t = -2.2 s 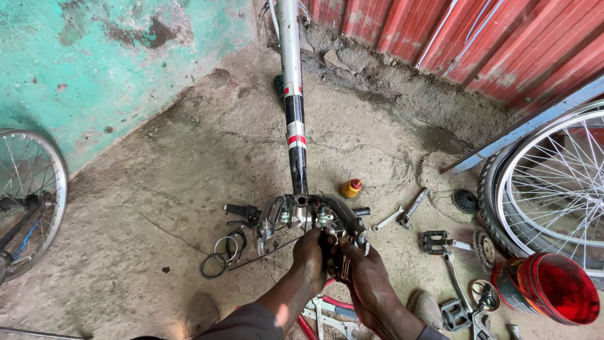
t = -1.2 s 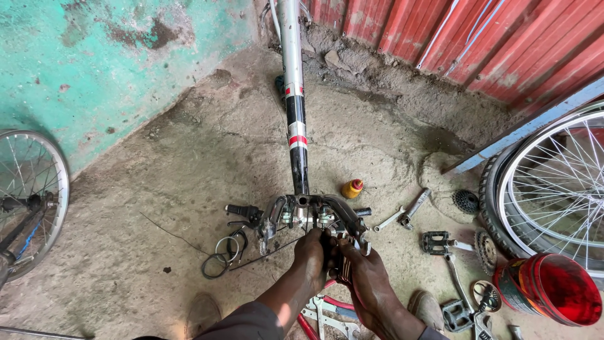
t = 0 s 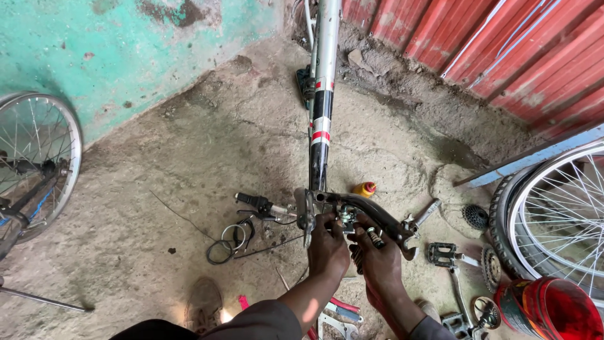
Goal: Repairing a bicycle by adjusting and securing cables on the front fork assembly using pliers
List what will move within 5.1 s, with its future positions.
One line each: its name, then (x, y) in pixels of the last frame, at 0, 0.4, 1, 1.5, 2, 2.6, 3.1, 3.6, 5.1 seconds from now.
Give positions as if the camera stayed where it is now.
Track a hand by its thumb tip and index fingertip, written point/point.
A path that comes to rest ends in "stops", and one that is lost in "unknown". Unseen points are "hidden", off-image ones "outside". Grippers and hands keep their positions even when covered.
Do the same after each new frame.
folding hex key multi-tool: (372, 238) (364, 233) (361, 234) (360, 234) (362, 235) (360, 235) (355, 237) (354, 238) (364, 240)
right hand: (359, 232)/(356, 222) (351, 226)/(350, 219) (349, 225)/(347, 224) (348, 226)/(345, 233) (347, 227)/(348, 222) (349, 228)/(348, 227) (340, 238)/(353, 215) (349, 238)/(349, 218) (346, 238)/(346, 225)

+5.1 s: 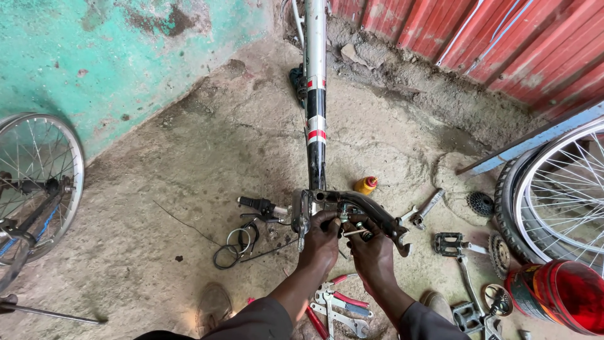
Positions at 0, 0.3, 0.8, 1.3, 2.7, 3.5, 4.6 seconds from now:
folding hex key multi-tool: (365, 233) (364, 230) (368, 230) (357, 273) (348, 265) (345, 262) (345, 274)
black brake cable: hidden hidden hidden (340, 253) (326, 222) (326, 219) (325, 236)
left hand: (339, 225)/(334, 214) (339, 223)/(334, 213) (340, 220)/(334, 213) (331, 233)/(334, 223) (343, 244)/(344, 248) (348, 238)/(339, 239) (340, 261)/(340, 269)
right hand: (348, 233)/(347, 219) (348, 233)/(348, 217) (351, 225)/(351, 216) (358, 244)/(351, 248) (340, 269)/(336, 258) (328, 273)/(341, 257) (354, 249)/(347, 260)

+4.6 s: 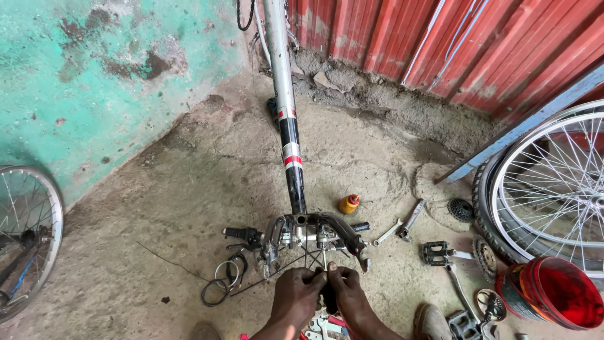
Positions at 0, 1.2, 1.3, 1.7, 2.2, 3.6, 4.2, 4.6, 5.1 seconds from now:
folding hex key multi-tool: (328, 291) (334, 287) (328, 293) (323, 279) (332, 287) (324, 291) (324, 288) (332, 290) (324, 288)
black brake cable: (306, 255) (306, 253) (306, 251) (304, 243) (305, 249) (304, 244) (306, 241) (304, 251) (304, 243)
left hand: (321, 278)/(322, 287) (331, 274)/(327, 275) (332, 274)/(321, 276) (307, 249)/(309, 267) (330, 271)/(334, 276) (327, 269)/(321, 269) (304, 253)/(308, 259) (323, 269)/(330, 263) (313, 250)/(313, 270)
right hand: (334, 265)/(330, 276) (350, 263)/(319, 280) (344, 266)/(316, 273) (320, 281)/(330, 278) (350, 264)/(320, 283) (338, 267)/(321, 269) (325, 277)/(319, 278) (361, 263)/(320, 284) (324, 280)/(330, 276)

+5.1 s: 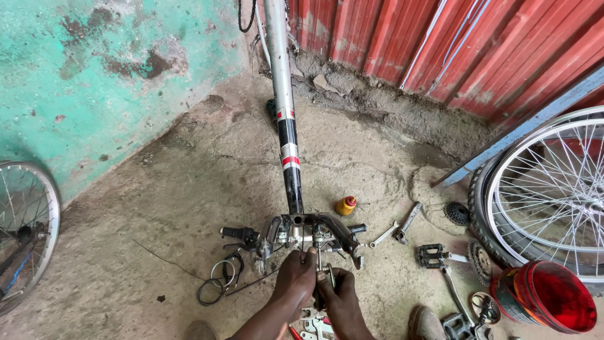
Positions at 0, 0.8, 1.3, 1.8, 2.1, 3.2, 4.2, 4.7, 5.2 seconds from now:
left hand: (312, 250)/(311, 269) (320, 260)/(324, 277) (330, 261)/(319, 266) (304, 261)/(311, 262) (309, 262)/(311, 274) (304, 251)/(307, 270) (307, 244)/(311, 266) (327, 270)/(329, 273) (313, 248)/(307, 263)
right hand: (322, 279)/(328, 276) (332, 273)/(315, 280) (335, 272)/(322, 274) (316, 277)/(322, 279) (328, 271)/(308, 280) (315, 283)/(321, 276) (312, 287)/(329, 276) (353, 267)/(322, 285) (315, 284)/(328, 272)

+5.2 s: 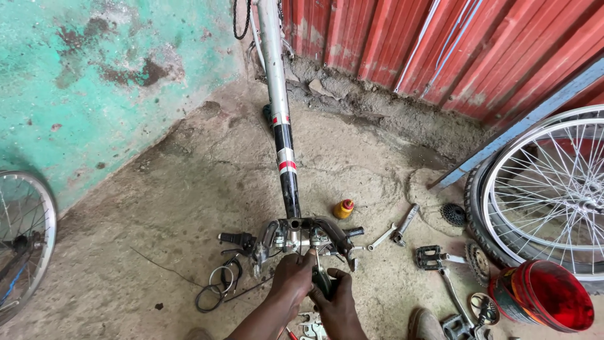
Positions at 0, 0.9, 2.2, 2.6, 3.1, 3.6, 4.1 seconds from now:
left hand: (311, 252)/(306, 267) (328, 273)/(318, 273) (325, 264)/(314, 272) (307, 255)/(307, 266) (327, 280)/(324, 263) (322, 255)/(314, 269) (325, 283)/(325, 264)
right hand: (314, 288)/(327, 275) (341, 270)/(318, 276) (330, 276)/(326, 280) (330, 276)/(318, 280) (345, 269)/(321, 285) (329, 276)/(324, 281) (353, 263)/(321, 286)

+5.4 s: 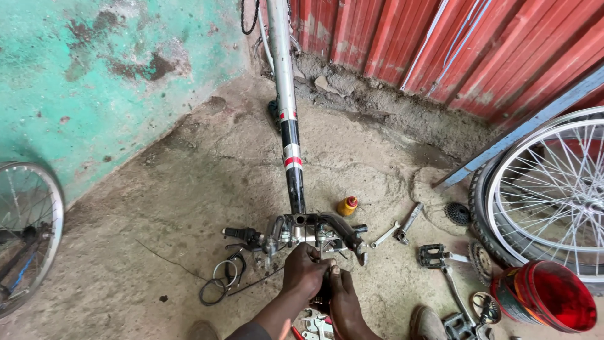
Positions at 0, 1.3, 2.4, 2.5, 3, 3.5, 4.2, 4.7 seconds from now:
folding hex key multi-tool: (324, 289) (326, 264) (347, 256) (345, 257) (336, 248) (334, 247) (342, 250) (374, 256)
black brake cable: (305, 237) (305, 282) stops
left hand: (330, 262)/(319, 262) (305, 246)/(275, 236) (295, 256)/(284, 234) (293, 256)/(286, 236) (289, 253)/(283, 248) (290, 252)/(286, 248) (284, 256)/(284, 244) (235, 226)/(249, 225)
right hand: (339, 270)/(328, 270) (311, 261)/(317, 263) (332, 255)/(337, 236) (332, 257)/(338, 237) (327, 250)/(326, 238) (325, 245)/(330, 241) (332, 245)/(334, 241) (357, 245)/(349, 244)

